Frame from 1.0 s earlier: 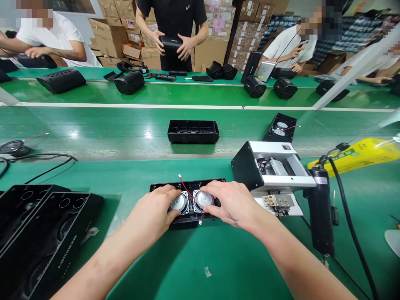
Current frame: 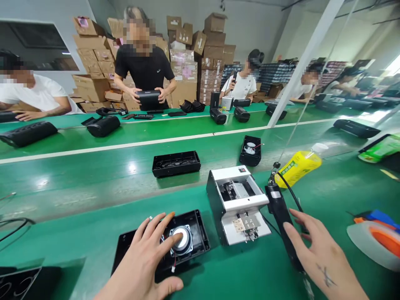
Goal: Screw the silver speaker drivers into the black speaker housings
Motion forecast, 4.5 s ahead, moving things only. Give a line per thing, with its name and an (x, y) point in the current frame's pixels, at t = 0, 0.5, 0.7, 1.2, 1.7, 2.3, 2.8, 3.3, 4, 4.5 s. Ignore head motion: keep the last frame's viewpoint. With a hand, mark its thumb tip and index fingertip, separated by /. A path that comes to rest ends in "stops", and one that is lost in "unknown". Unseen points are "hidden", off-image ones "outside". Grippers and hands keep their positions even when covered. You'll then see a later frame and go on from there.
black electric screwdriver: (283, 221) (287, 222) (290, 222) (297, 224) (302, 224) (302, 222) (300, 221) outside (343, 227) hidden
black speaker housing: (164, 247) (163, 247) (162, 247) (161, 247) (163, 244) (163, 244) (163, 243) (162, 249) outside outside

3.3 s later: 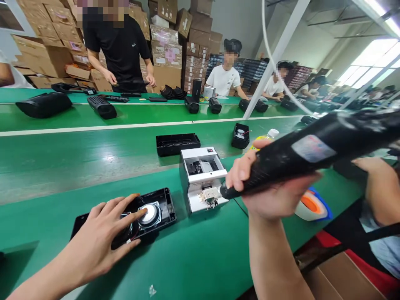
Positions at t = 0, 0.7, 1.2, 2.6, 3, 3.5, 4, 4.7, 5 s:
black electric screwdriver: (294, 158) (254, 172) (277, 219) (191, 194) (186, 203) (183, 204) (262, 195) (253, 199) (207, 218)
black speaker housing: (126, 223) (147, 274) (147, 272) (151, 270) (151, 270) (150, 268) (147, 273) (150, 273) (159, 268)
left hand: (136, 235)/(148, 213) (152, 284)/(171, 254) (152, 288)/(172, 256) (161, 291)/(174, 259) (160, 291)/(174, 258) (154, 288)/(173, 257) (144, 293)/(167, 260) outside/(167, 265) outside/(167, 267)
right hand: (333, 167)/(257, 145) (273, 182)/(224, 165) (328, 207)/(260, 175) (209, 204)/(170, 192) (198, 211)/(165, 204) (196, 218)/(166, 216) (301, 189)/(237, 173) (309, 212)/(238, 174) (233, 200)/(198, 186)

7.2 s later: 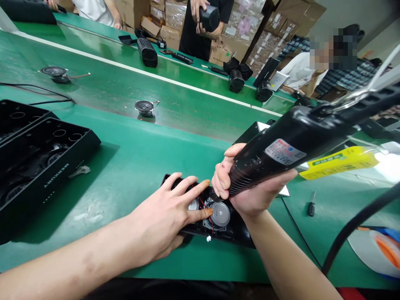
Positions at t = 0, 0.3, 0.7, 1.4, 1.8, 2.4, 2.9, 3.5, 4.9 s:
black electric screwdriver: (272, 154) (291, 151) outside outside hidden (296, 122) (264, 131) (262, 132) (242, 144)
left hand: (184, 239)/(214, 212) (193, 235)/(215, 202) (189, 188)/(191, 193) unknown
right hand: (305, 177)/(227, 155) (365, 162)/(258, 136) unknown

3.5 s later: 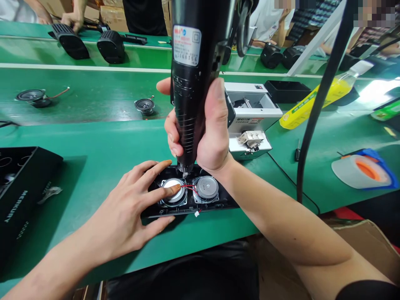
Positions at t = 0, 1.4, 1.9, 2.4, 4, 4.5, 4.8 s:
black electric screwdriver: (193, 79) (174, 100) (192, 85) (194, 102) hidden hidden hidden
left hand: (169, 211)/(178, 193) (168, 209)/(177, 192) (167, 211)/(177, 191) (172, 217)/(177, 194) (193, 183)/(203, 182) (185, 188)/(195, 193) (189, 190)/(193, 197)
right hand: (212, 54)/(158, 91) (193, 98)/(167, 134) (216, 73)/(153, 97) (223, 78)/(160, 102) unknown

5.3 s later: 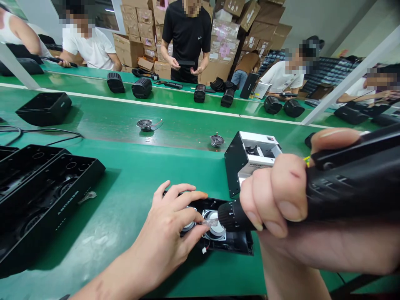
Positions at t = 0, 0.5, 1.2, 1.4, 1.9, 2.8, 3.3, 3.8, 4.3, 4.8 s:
black electric screwdriver: (331, 183) (312, 158) (235, 147) (232, 147) (229, 148) (226, 153) (233, 151) (236, 152) (233, 151) (237, 155)
left hand: (203, 220)/(201, 229) (200, 231)/(200, 204) (188, 246)/(191, 214) (188, 244)/(190, 215) (187, 246)/(190, 215) (186, 240)/(191, 215) stops

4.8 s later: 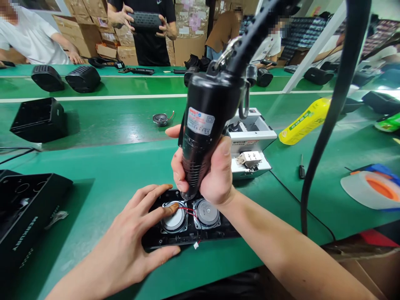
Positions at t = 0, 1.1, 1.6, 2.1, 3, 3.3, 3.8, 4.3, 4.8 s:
black electric screwdriver: (205, 135) hidden hidden (298, 69) (268, 62) (262, 67) (263, 69) (263, 74) hidden
black speaker housing: (190, 218) (166, 200) (171, 202) (176, 204) (187, 222) stops
left hand: (179, 241)/(179, 212) (193, 185)/(194, 179) unknown

